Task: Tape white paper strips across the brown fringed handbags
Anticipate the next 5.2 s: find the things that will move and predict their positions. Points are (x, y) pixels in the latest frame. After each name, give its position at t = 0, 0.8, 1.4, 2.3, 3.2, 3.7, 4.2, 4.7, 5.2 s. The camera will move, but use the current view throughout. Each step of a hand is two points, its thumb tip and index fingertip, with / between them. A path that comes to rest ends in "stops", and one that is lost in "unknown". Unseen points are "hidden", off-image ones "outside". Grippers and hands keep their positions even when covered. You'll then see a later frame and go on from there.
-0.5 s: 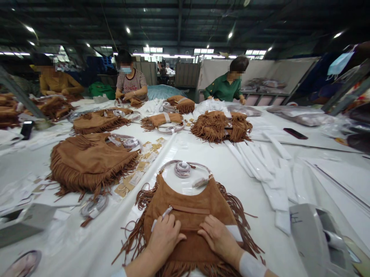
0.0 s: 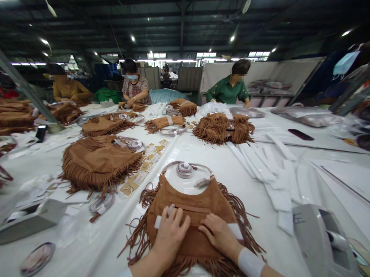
brown fringed handbag: (190, 218) (183, 212) (182, 213) (182, 212) (183, 213) (184, 213) (188, 216) stops
translucent white paper strip: hidden (191, 189) (190, 190) (188, 189) (191, 184) (190, 176) (188, 176) (193, 220) (193, 220)
left hand: (185, 227)/(187, 219) (195, 237)/(199, 228) (193, 236)/(198, 227) (192, 237)/(197, 228) (193, 237)/(198, 228) (194, 237)/(198, 228) (191, 241)/(198, 232) (190, 243)/(195, 240) (188, 243)/(197, 238)
right hand: (200, 225)/(201, 227) (187, 182)/(191, 182) (188, 183)/(191, 184) (184, 185)/(187, 181) (189, 181)/(191, 185) (190, 167)/(191, 172) (190, 168)/(188, 172) (201, 245)/(191, 238) (200, 250)/(192, 248)

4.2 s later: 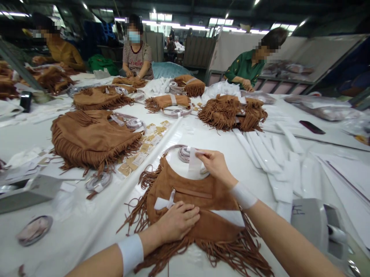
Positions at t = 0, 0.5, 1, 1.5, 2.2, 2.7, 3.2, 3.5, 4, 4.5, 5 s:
translucent white paper strip: (195, 163) (195, 206) (196, 206) (196, 208) (194, 208) (194, 206) (195, 211) stops
left hand: (193, 226)/(200, 217) (191, 228)/(196, 224) (190, 228)/(198, 223) (191, 248)/(199, 230) (189, 243)/(198, 229) (185, 245)/(199, 232) (196, 252)/(198, 232) (185, 242)/(195, 233) (191, 247)/(196, 234) (194, 244)/(198, 236) (194, 243)/(199, 235)
right hand: (198, 155)/(195, 158) (202, 231)/(193, 224) (201, 235)/(193, 232) (204, 235)/(197, 234) (185, 174)/(186, 164) (195, 224)/(190, 206) (210, 254)/(202, 247) (213, 258)/(206, 251) (201, 262)/(196, 261) (203, 263)/(193, 253) (198, 266)/(190, 262)

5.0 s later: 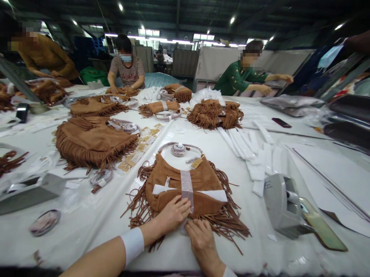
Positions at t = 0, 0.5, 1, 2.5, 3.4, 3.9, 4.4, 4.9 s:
left hand: (187, 215)/(191, 210) (187, 215)/(191, 210) (186, 216)/(191, 210) (192, 228)/(191, 204) stops
right hand: (191, 227)/(185, 227) (191, 234)/(183, 231) (190, 227)/(185, 228) (190, 195)/(192, 199) (196, 172)/(190, 166) (189, 172)/(189, 170) (195, 167)/(191, 158) (180, 161)/(179, 156)

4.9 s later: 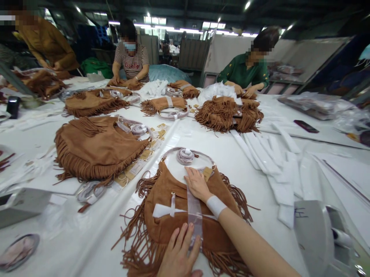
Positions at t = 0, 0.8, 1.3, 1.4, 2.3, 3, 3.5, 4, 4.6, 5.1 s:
left hand: (199, 271)/(201, 237) (187, 255)/(193, 228) (190, 252)/(197, 226) (193, 254)/(197, 230) (189, 239)/(191, 238) (191, 237)/(192, 234) (189, 236)/(191, 233) (188, 234)/(194, 231) (192, 244)/(199, 232) (192, 250)/(193, 242)
right hand: (187, 175)/(185, 168) (195, 246)/(195, 231) (198, 245)/(201, 244) (200, 243)/(200, 239) (204, 190)/(201, 187) (191, 177)/(189, 180) (187, 168)/(184, 166) (199, 236)/(198, 220) (209, 269)/(200, 274) (209, 270)/(196, 270)

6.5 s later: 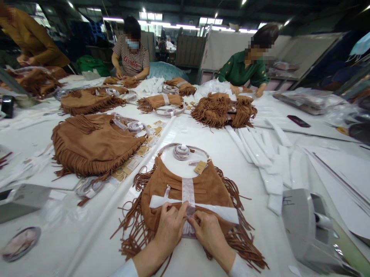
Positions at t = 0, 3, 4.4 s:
brown fringed handbag: (186, 202) hidden (182, 195)
right hand: (191, 216)/(193, 225) outside unknown

